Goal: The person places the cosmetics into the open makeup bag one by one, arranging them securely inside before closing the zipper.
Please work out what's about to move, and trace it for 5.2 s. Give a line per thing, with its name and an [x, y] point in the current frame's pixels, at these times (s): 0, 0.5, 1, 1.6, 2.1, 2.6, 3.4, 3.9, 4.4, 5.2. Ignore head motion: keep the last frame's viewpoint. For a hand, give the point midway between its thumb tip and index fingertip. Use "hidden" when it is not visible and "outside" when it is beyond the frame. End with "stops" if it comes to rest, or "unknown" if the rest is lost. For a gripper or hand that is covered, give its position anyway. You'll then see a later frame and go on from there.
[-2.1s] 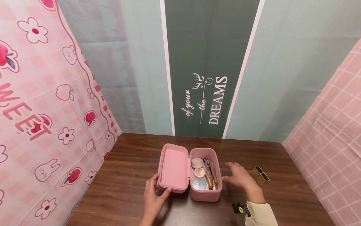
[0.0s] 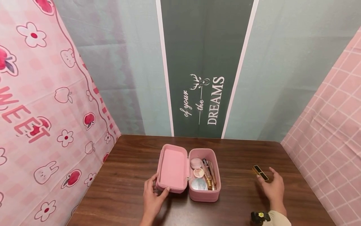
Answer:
black and gold lipstick: [261, 173] [260, 173] [261, 173] [260, 172] [263, 174] [259, 175] [250, 170] [239, 164] [230, 159] [220, 157]
right hand: [271, 175] [273, 176] [268, 174] [268, 175] [269, 176] [266, 177] [257, 172] [244, 166] [235, 161] [225, 158]

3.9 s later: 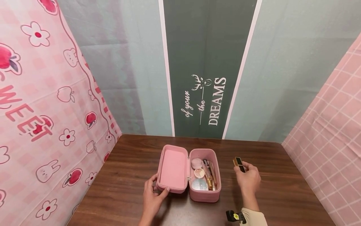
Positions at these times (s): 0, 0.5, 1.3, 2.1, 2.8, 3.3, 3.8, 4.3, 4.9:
black and gold lipstick: [240, 165] [231, 160] [221, 158] [213, 155] [209, 165] stops
right hand: [245, 167] [237, 162] [226, 159] [218, 155] [219, 154] [218, 163] [218, 175] [221, 187] [220, 190]

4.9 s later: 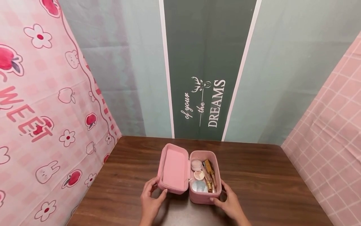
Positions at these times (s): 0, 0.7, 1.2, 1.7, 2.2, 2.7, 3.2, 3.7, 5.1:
pink makeup case with silver handle: [191, 175] [191, 173] [191, 173] [194, 173] [198, 173] [201, 172] [201, 172] [204, 173] [203, 174]
left hand: [166, 186] [165, 183] [168, 183] [175, 184] [185, 179] [198, 180] [200, 178] [209, 189] [190, 185]
right hand: [219, 191] [221, 191] [221, 192] [223, 191] [221, 192] [221, 193] [221, 194] [221, 195] [203, 169]

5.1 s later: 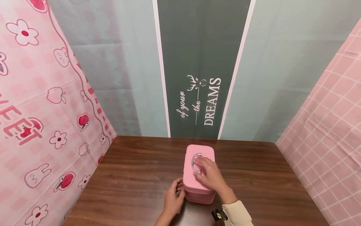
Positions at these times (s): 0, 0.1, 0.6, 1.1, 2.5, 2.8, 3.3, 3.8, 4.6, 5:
right hand: [199, 169] [197, 168] [198, 169] [198, 169] [200, 167] [202, 166] [202, 167] [201, 172] [201, 172] [207, 169]

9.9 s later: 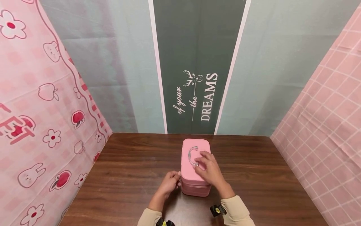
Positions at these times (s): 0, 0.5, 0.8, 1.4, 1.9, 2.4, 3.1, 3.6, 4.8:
left hand: [185, 177] [184, 178] [182, 180] [183, 180] [178, 182] [177, 182] [175, 182] [177, 188] [180, 183]
right hand: [199, 166] [200, 166] [199, 166] [198, 165] [194, 162] [193, 162] [184, 170] [181, 163] [195, 155]

